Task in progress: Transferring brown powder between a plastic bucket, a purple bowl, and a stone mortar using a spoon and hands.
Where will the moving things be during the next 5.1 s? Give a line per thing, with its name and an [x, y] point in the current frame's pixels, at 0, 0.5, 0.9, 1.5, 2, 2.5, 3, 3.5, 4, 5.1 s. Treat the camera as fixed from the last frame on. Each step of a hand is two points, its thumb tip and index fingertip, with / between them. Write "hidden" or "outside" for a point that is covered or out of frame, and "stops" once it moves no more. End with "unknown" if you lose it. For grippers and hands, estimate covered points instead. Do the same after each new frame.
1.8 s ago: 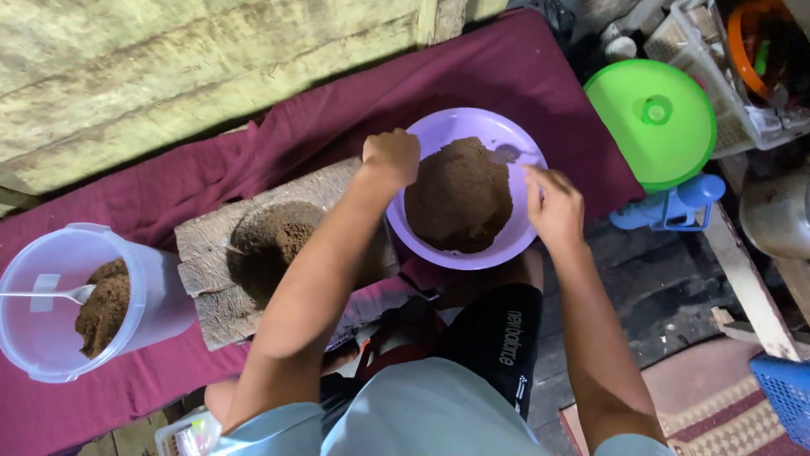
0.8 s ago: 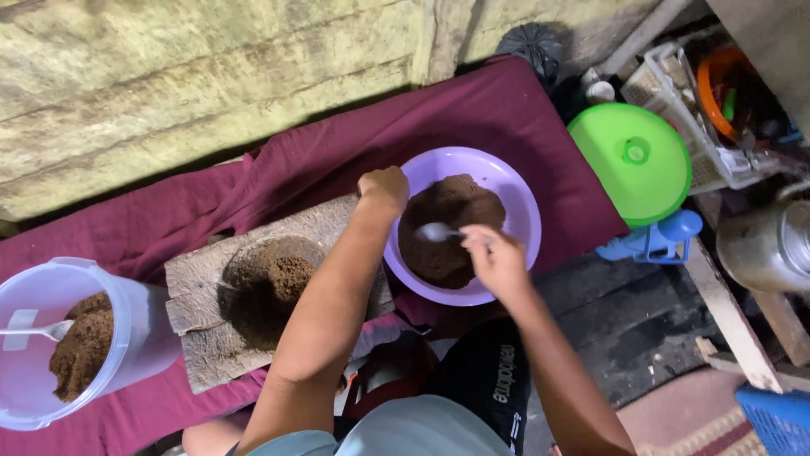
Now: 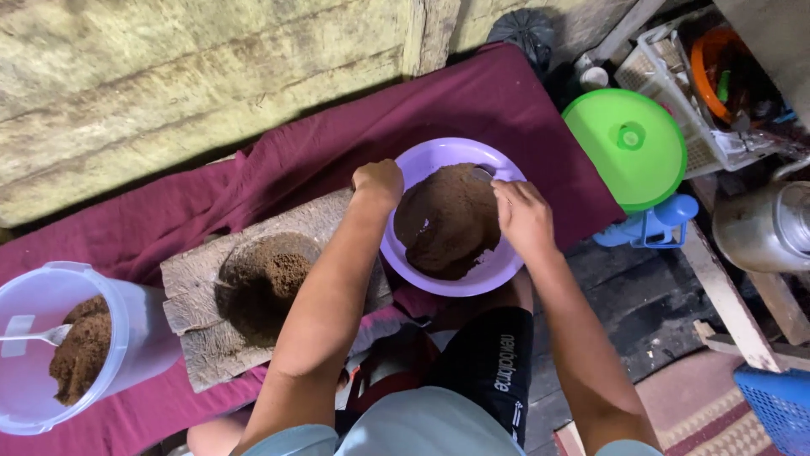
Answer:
metal spoon: [494, 179] [468, 257] [487, 233] [488, 229] [483, 198] [494, 222] [431, 224] [497, 188] [498, 207] [257, 294]
left hand: [386, 182]/[384, 183] [388, 182]/[384, 179] [388, 180]/[385, 180] [387, 181]/[385, 181] [386, 184]/[384, 182] [387, 183]/[385, 181] [386, 181]/[384, 179] [384, 182]/[382, 180] [387, 189]/[385, 187] [202, 356]/[205, 319]
right hand: [501, 190]/[491, 188] [476, 258]/[468, 261] [490, 235]/[485, 239] [494, 235]/[488, 232] [491, 208]/[483, 204] [500, 225]/[495, 227] [428, 222]/[423, 224] [497, 202]/[494, 199] [518, 214]/[507, 208] [257, 302]/[256, 312]

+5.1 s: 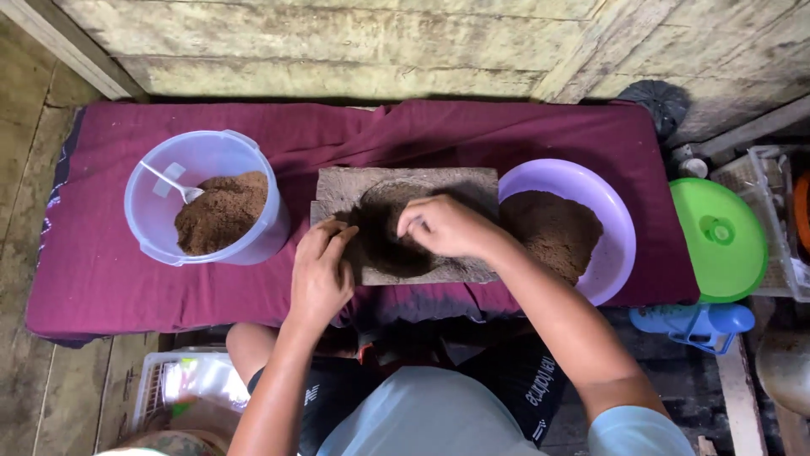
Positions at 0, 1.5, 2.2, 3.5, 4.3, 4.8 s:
metal spoon: [415, 224] [449, 188] [633, 185] [570, 221] [589, 263] [604, 219]
left hand: [338, 259]/[357, 228] [343, 225]/[359, 195] [504, 175]/[547, 170] [531, 268]/[537, 222] [521, 270]/[537, 222] [521, 274]/[536, 224]
right hand: [413, 231]/[407, 239] [472, 167]/[458, 174] [683, 167]/[663, 170] [561, 225]/[554, 220] [580, 271]/[579, 277] [611, 228]/[603, 223]

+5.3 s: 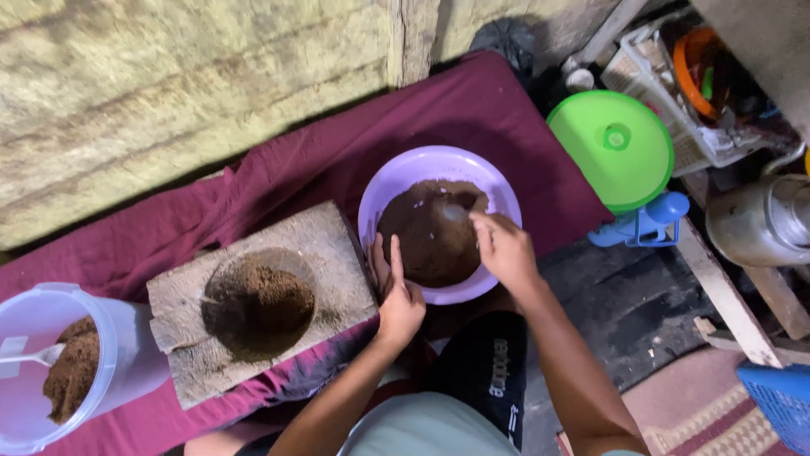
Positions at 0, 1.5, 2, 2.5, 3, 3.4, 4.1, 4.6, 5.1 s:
metal spoon: [468, 215] [235, 311] [251, 268] [284, 272] [278, 282] [237, 273] [430, 183] [484, 190] [466, 220]
left hand: [408, 286]/[393, 236] [167, 362]/[152, 336] [163, 363]/[163, 342] [168, 363]/[173, 343] [163, 364]/[162, 340] [162, 329]/[195, 286] [335, 218]/[349, 192] [396, 275]/[387, 278] [403, 273]/[392, 277]
right hand: [482, 223]/[470, 218] [247, 300]/[244, 311] [278, 261]/[273, 264] [290, 273]/[301, 276] [290, 265]/[302, 281] [250, 252]/[268, 262] [454, 172]/[456, 171] [501, 210]/[495, 192] [488, 239]/[482, 221]

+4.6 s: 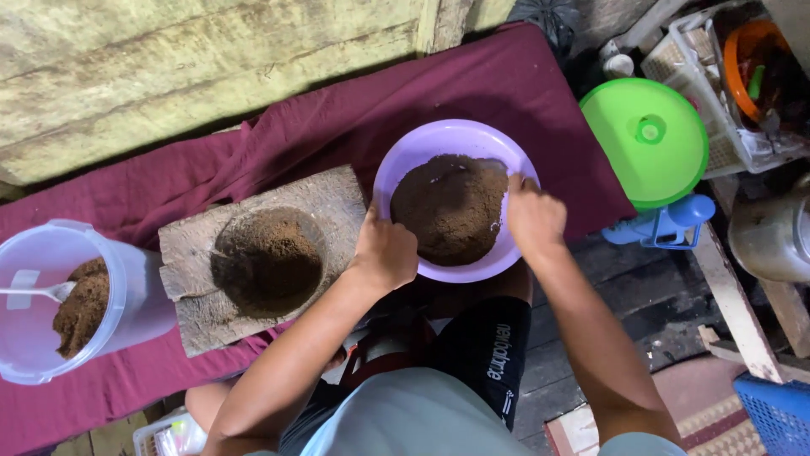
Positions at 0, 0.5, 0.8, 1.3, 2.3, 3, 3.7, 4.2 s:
metal spoon: [506, 175] [483, 204] [496, 174] [411, 169] [263, 228] [298, 250] [229, 238] [356, 190]
left hand: [406, 253]/[397, 254] [414, 252]/[401, 254] [411, 252]/[407, 247] [239, 252]/[240, 253] [201, 281]/[189, 264] [199, 281]/[192, 262] [182, 272]/[225, 231] [252, 222]/[309, 191]
right hand: [521, 197]/[517, 179] [504, 226]/[499, 207] [519, 187]/[514, 182] [443, 161]/[430, 160] [290, 223]/[287, 222] [311, 233]/[309, 239] [232, 214]/[254, 226] [371, 166]/[375, 177]

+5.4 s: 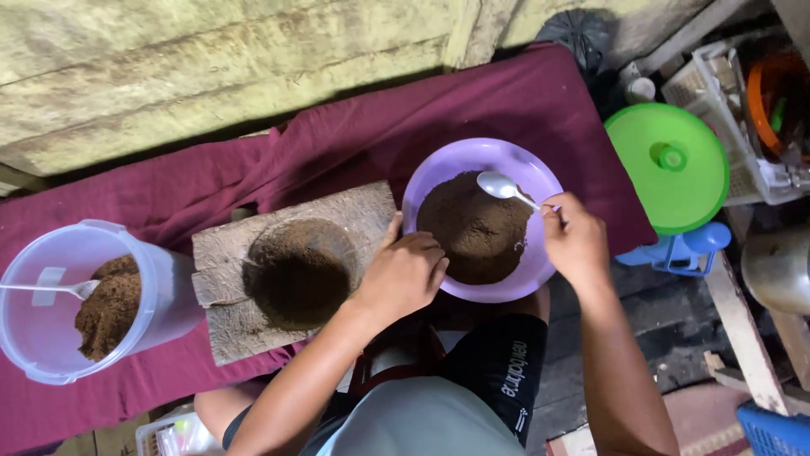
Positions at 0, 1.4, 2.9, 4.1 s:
metal spoon: [521, 198] [304, 238] [380, 208] [534, 201]
left hand: [447, 263]/[440, 258] [207, 278]/[223, 266] [300, 204]/[354, 182] [475, 167]/[465, 175]
right hand: [549, 212]/[547, 208] [330, 239]/[327, 234] [405, 190]/[415, 207] [551, 224]/[542, 214]

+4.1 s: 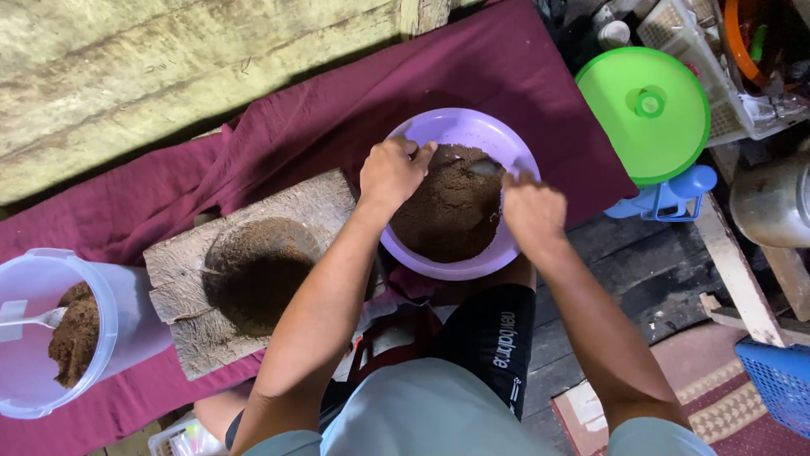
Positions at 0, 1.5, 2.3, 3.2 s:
metal spoon: [499, 174] [271, 304] [281, 285] [304, 274]
left hand: [428, 146]/[421, 156] [154, 311]/[170, 303] [163, 315]/[180, 305] [156, 313]/[174, 308]
right hand: [517, 196]/[509, 186] [280, 294]/[290, 297] [295, 275]/[298, 280] [335, 256]/[316, 269]

